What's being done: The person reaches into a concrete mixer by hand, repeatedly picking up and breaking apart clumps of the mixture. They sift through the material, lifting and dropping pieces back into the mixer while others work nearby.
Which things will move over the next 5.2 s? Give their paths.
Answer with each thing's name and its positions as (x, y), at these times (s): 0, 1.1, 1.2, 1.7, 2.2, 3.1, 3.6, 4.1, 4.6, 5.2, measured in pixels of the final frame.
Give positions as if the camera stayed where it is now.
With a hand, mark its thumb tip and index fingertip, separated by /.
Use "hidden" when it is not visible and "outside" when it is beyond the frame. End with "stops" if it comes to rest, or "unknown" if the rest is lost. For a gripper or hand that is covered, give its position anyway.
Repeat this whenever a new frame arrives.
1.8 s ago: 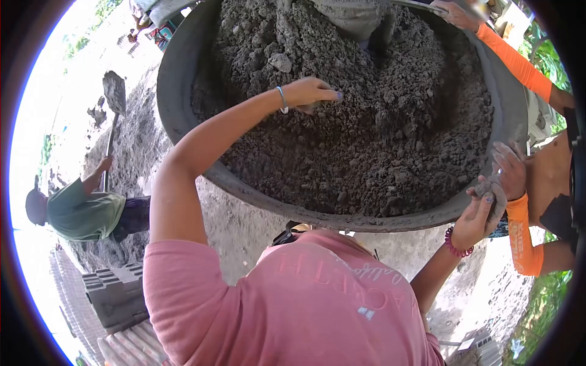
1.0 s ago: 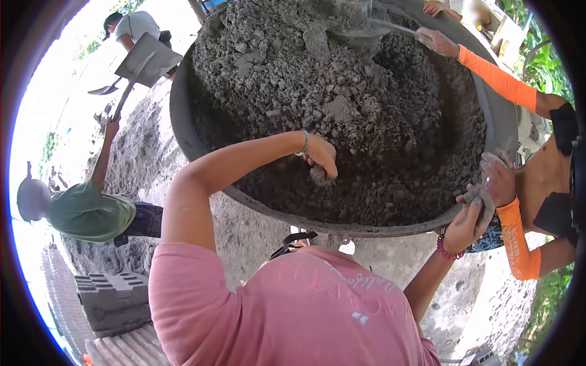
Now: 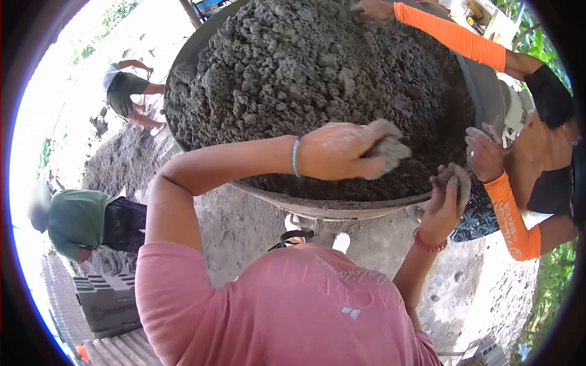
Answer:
handful of gray concrete clumps: (455, 183) (522, 310) (523, 292) hidden hidden hidden hidden hidden hidden hidden
left hand: (382, 163)/(393, 135) (282, 78)/(264, 77) (252, 80)/(243, 74) (240, 93)/(241, 89) (255, 103)/(251, 101) (250, 101)/(245, 101) (241, 113)/(230, 120) (239, 115)/(226, 122) (238, 81)/(230, 83) (242, 82)/(223, 90)
right hand: (452, 181)/(456, 168) (528, 319)/(530, 313) (532, 299)/(525, 300) (338, 104)/(331, 81) (366, 108)/(370, 100) (392, 117)/(395, 119) (380, 110)/(392, 117) (378, 105)/(383, 107) (374, 103)/(379, 105) (333, 96)/(339, 93)

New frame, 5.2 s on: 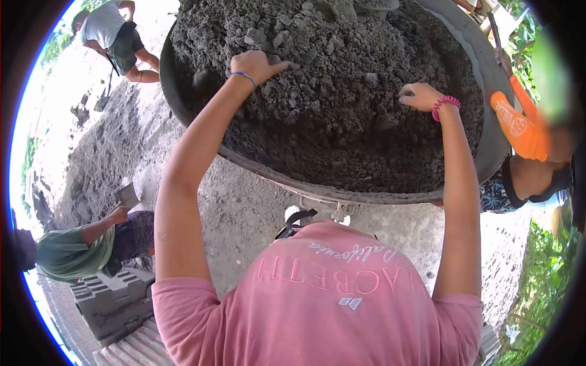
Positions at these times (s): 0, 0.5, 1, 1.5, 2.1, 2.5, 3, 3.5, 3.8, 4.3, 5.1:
oblong gray concrete clump: hidden (281, 57) (147, 26) (171, 24) (204, 44) (227, 50) hidden hidden hidden hidden hidden
round gray concrete clump: hidden hidden (232, 74) (388, 68) (277, 102) (332, 69) (365, 102) (367, 101) (368, 98) (374, 97) (373, 95)
left hand: (287, 64)/(256, 72) (273, 53)/(271, 63) (134, 23)/(152, 23) (162, 21)/(178, 18) (203, 38)/(212, 36) (243, 38)/(240, 53) (256, 86)/(244, 79) (257, 84)/(242, 79) (257, 85)/(244, 80) (250, 95)/(250, 81) (252, 100)/(240, 91)
right hand: (403, 101)/(403, 96) (380, 81)/(375, 66) (244, 92)/(233, 57) (376, 78)/(400, 46) (267, 108)/(276, 99) (320, 75)/(333, 67) (355, 110)/(367, 90) (356, 106)/(365, 85) (355, 105)/(366, 84) (362, 103)/(372, 80) (361, 99)/(373, 76)

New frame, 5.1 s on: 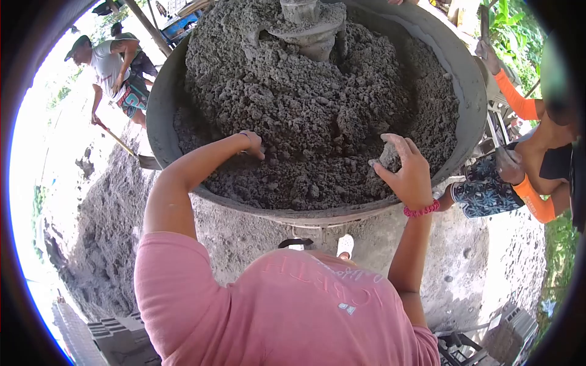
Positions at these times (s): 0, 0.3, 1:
oblong gray concrete clump: hidden (225, 140) (222, 192)
round gray concrete clump: (390, 157) (388, 158) (372, 170)
large smooth gray lump: hidden (250, 138) (256, 191)
left hand: (263, 159)/(249, 150) (242, 134)/(241, 130) (243, 184)/(255, 170)
right hand: (379, 163)/(388, 137) (376, 166)/(384, 139) (354, 178)/(365, 148)

